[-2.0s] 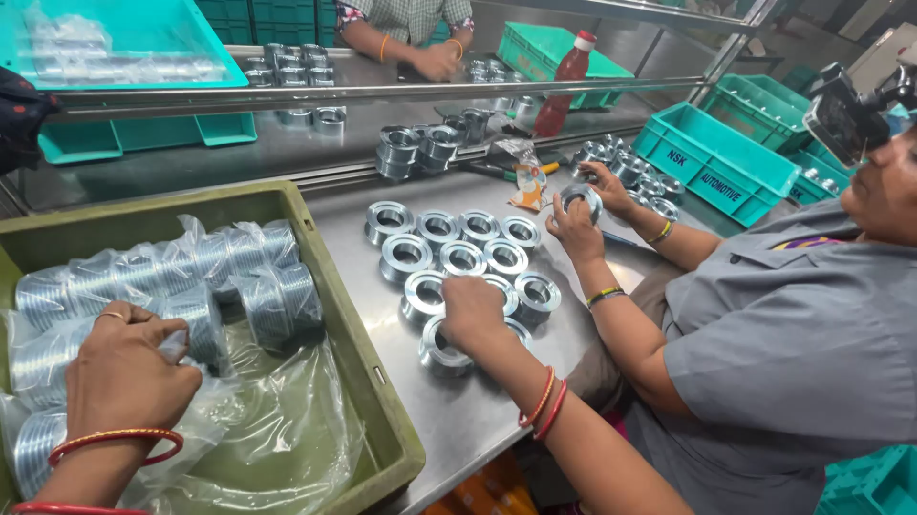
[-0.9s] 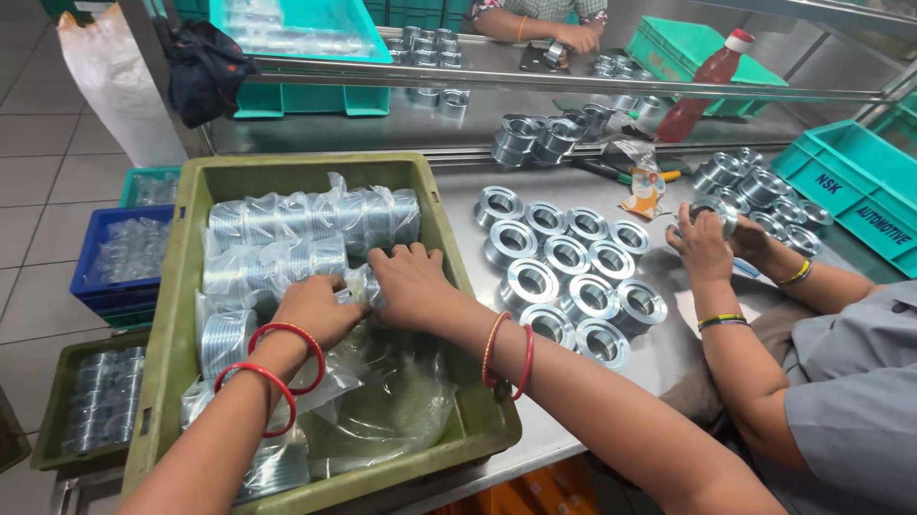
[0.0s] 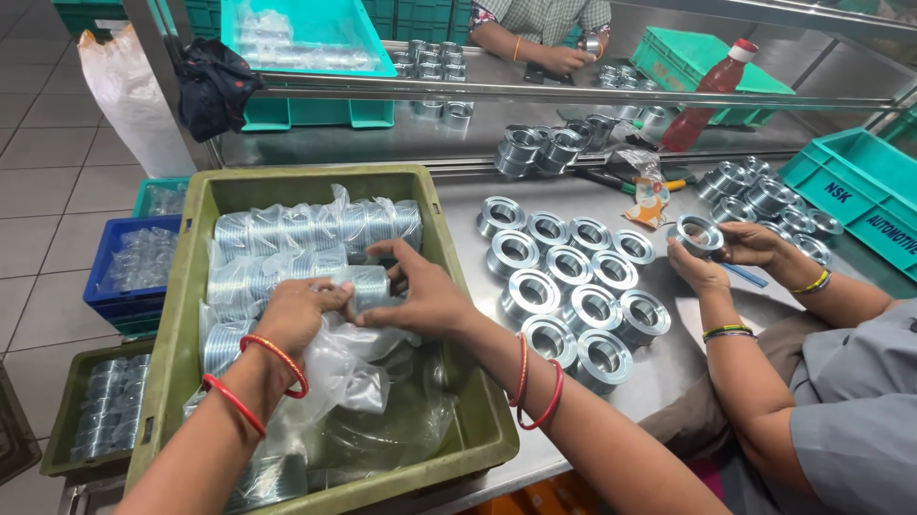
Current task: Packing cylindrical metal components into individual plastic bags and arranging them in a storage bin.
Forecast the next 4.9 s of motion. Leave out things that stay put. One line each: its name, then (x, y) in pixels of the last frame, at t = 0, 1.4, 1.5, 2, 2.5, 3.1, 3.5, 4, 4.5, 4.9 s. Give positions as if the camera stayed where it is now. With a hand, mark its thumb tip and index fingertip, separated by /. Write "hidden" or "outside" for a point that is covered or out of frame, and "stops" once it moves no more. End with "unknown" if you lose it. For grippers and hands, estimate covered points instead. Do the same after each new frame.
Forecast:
silver metal pulley: (364, 288) (386, 280) (386, 278) (588, 306) (662, 375) (656, 357) (652, 342) (643, 304) (650, 307) (650, 307)
silver metal pulley: (439, 294) (439, 294) (439, 294) (439, 294) (439, 294) (439, 294) (439, 294) (439, 294) (403, 314) (366, 322)
bunch of clear plastic bags: (337, 365) (344, 305) (339, 293) (330, 275) (339, 293) (353, 295) (351, 300) (343, 311) (319, 350) (323, 373)
left hand: (351, 287)/(351, 308) (319, 251)/(325, 266) (301, 238)/(308, 252) (304, 226)/(296, 259) (330, 249)/(311, 274) (344, 260)/(325, 284) (347, 260)/(326, 282) (350, 270)/(312, 286) (317, 306)/(321, 283) (335, 322)/(337, 305)
right hand: (363, 318)/(371, 248) (377, 296)/(383, 256) (383, 298)/(386, 254) (588, 303)/(602, 266) (662, 365)/(669, 347) (655, 349)/(665, 314) (655, 338)/(657, 311) (654, 291)/(649, 270) (400, 324)/(401, 278) (372, 326)/(379, 279)

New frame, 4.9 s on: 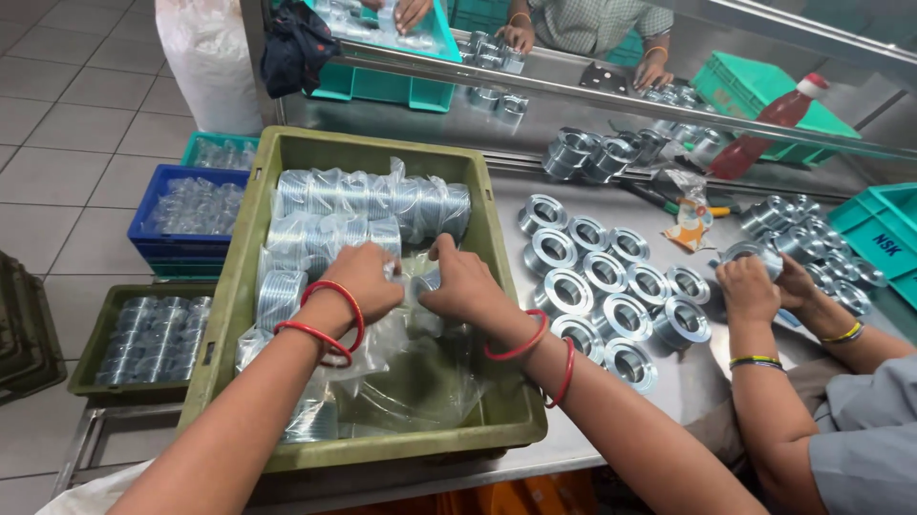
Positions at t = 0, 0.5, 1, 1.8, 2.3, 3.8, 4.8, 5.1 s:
silver metal pulley: (426, 289) (434, 277) (429, 318) (435, 290) (423, 289) (680, 373) (664, 333) (669, 346)
bunch of clear plastic bags: (375, 332) (387, 346) (392, 309) (381, 350) (382, 324) (380, 279) (344, 292) (335, 299)
left hand: (394, 286)/(394, 271) (449, 291)/(425, 286) (408, 245)/(398, 255) (434, 321)/(423, 304) (410, 272)/(394, 266) (384, 246)/(361, 244) (355, 265)/(353, 239) (346, 257)/(354, 235)
right hand: (425, 295)/(436, 253) (445, 241)/(452, 240) (438, 319)/(431, 269) (460, 261)/(458, 242) (436, 274)/(431, 258) (676, 382)/(700, 345) (662, 318)/(676, 304) (583, 273)/(585, 249)

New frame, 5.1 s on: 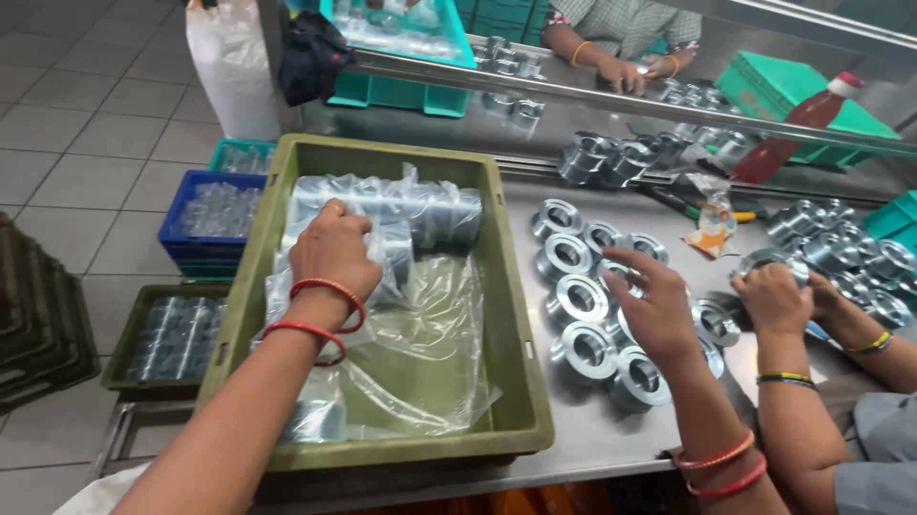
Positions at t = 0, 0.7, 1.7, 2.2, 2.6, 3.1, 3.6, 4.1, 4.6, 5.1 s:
silver metal pulley: (394, 255) (404, 283) (434, 252) (438, 247) (450, 247) (474, 263) (527, 222) (514, 218) (522, 219) (543, 223)
bunch of clear plastic bags: (351, 300) (357, 314) (389, 331) (394, 313) (402, 299) (385, 280) (402, 306) (405, 307) (405, 312) (411, 281)
left hand: (361, 258)/(369, 237) (372, 273)/(363, 249) (438, 272)/(439, 275) (425, 251)/(418, 254) (408, 238)/(412, 249) (369, 237)/(356, 241) (400, 268)/(393, 261) (403, 271)/(397, 265) (405, 272)/(398, 266) (398, 238)/(392, 237)
right hand: (601, 275)/(603, 250) (434, 292)/(411, 247) (459, 240)/(457, 209) (470, 225)/(458, 211) (497, 200)/(465, 213) (466, 274)/(476, 224) (517, 218)/(524, 193) (508, 214)/(514, 204) (518, 218)/(520, 203) (512, 230)/(513, 213)

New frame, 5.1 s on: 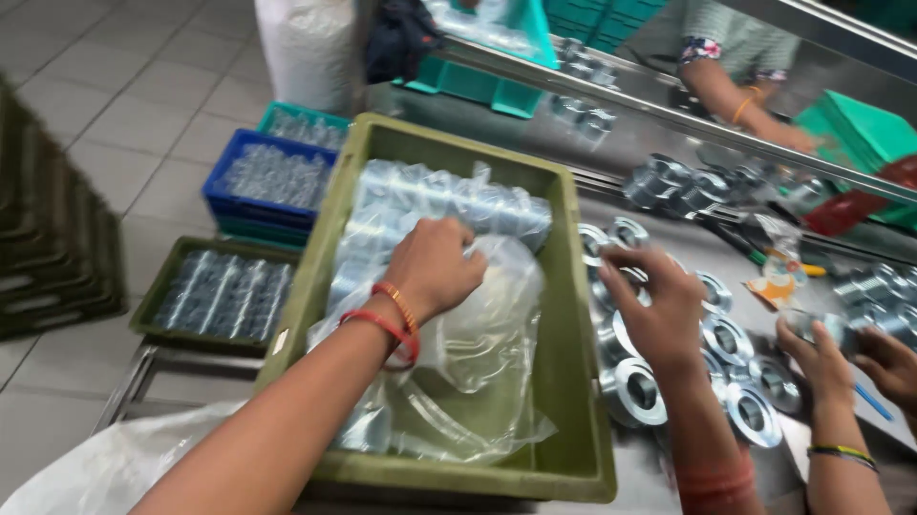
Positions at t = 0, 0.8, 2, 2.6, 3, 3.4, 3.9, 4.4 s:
silver metal pulley: (438, 239) (438, 239) (438, 239) (438, 239) (438, 239) (438, 239) (485, 293) (515, 282)
bunch of clear plastic bags: (480, 300) (103, 469) (197, 485) (168, 507) hidden hidden hidden hidden
bunch of clear plastic bags: hidden hidden hidden hidden hidden (459, 264) (481, 296) (505, 278)
left hand: (477, 253)/(468, 249) (97, 455)/(61, 456) (245, 494)/(234, 474) (125, 332)/(120, 318) (450, 293)/(439, 283) (414, 285)/(406, 281) (499, 285)/(458, 276) (517, 259)/(515, 279)
right hand: (604, 268)/(607, 250) (535, 401)/(536, 379) (627, 394)/(632, 375) (548, 421)/(551, 392) (566, 451)/(565, 423) (578, 469)/(575, 438) (521, 345)/(532, 277) (558, 282)/(538, 277)

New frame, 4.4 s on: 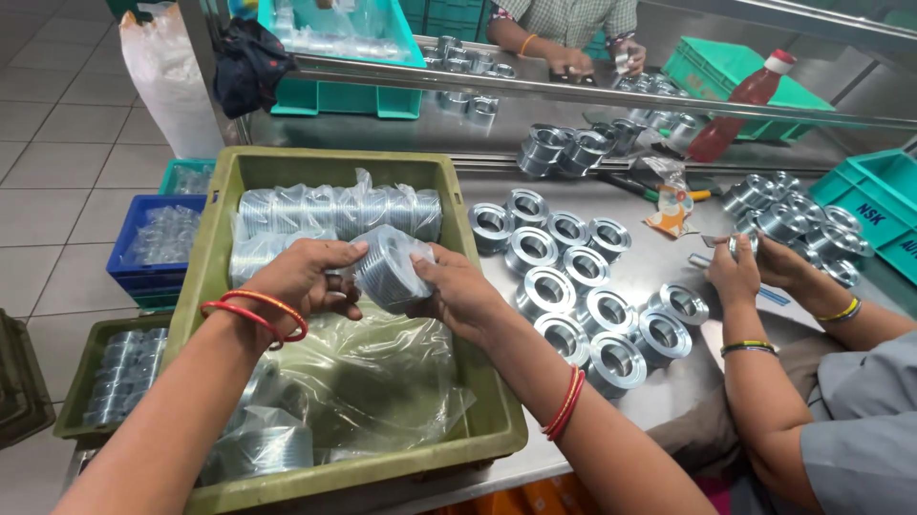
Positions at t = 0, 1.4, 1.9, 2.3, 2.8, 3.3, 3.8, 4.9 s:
silver metal pulley: (391, 269) (386, 287) (503, 302) (538, 407) (508, 373) (513, 366) stops
silver metal pulley: (615, 363) (615, 363) (615, 363) (615, 363) (615, 363) (615, 363) (604, 343) (626, 338)
silver metal pulley: (609, 313) (609, 313) (609, 313) (609, 313) (609, 313) (591, 305) (616, 298) (628, 296)
silver metal pulley: (583, 267) (583, 267) (583, 267) (583, 267) (583, 267) (583, 267) (597, 251) (596, 245)
bunch of clear plastic bags: (380, 267) (334, 263) (314, 279) (313, 291) (318, 296) (313, 307) (312, 304) (320, 300)
left hand: (361, 245)/(371, 264) (306, 247)/(306, 242) (293, 243)/(281, 237) (314, 258)/(298, 249) (314, 265)/(305, 248) (326, 270)/(314, 255) (331, 269)/(314, 260) (340, 269)/(319, 260)
right hand: (412, 256)/(397, 257) (392, 302)/(390, 290) (513, 309)/(518, 266) (545, 395)/(539, 360) (513, 369)/(515, 353) (556, 291)/(565, 265) (587, 272)/(602, 262) (529, 287)/(530, 257)

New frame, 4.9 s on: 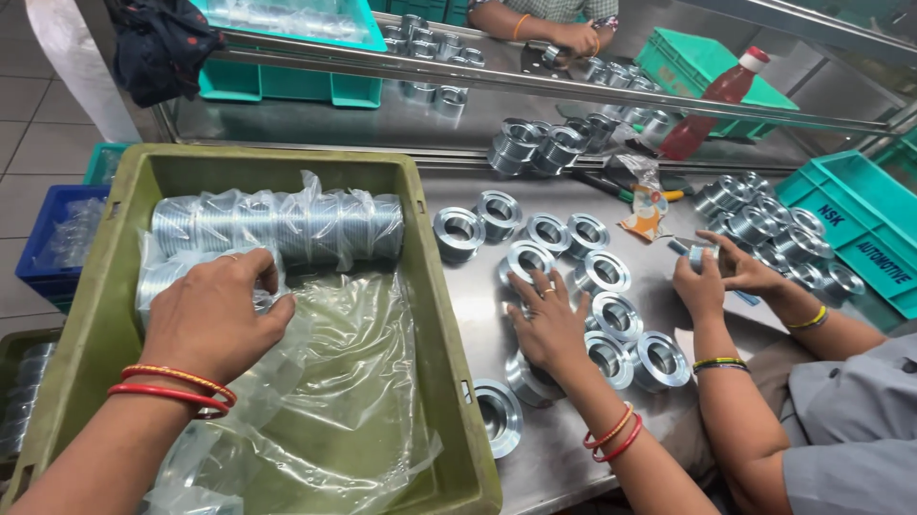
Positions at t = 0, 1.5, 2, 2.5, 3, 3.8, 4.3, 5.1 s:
silver metal pulley: (533, 378) (556, 381) stops
silver metal pulley: hidden (322, 308) (341, 312) (318, 295) (338, 334) (510, 303) (500, 300) (500, 300)
silver metal pulley: hidden (257, 280) (257, 280) (257, 280) (257, 280) (257, 280) (257, 280) (357, 311)
silver metal pulley: (533, 315) (566, 325) stops
silver metal pulley: (527, 266) (557, 275) stops
bunch of clear plastic bags: (269, 329) (289, 346) (295, 380) (302, 355) (254, 293) (237, 348) (249, 340) (316, 400)
left hand: (288, 303)/(263, 290) (285, 335)/(301, 314) (343, 323)/(332, 302) (312, 277)/(298, 266) (220, 257)/(195, 226) (258, 300)/(245, 260) (264, 285)/(251, 259) (352, 316)/(323, 303)
right hand: (509, 309)/(511, 275) (379, 316)/(343, 283) (363, 306)/(335, 274) (341, 259)/(332, 255) (353, 334)/(341, 283) (532, 289)/(527, 270) (501, 244)/(500, 230) (372, 317)/(385, 267)

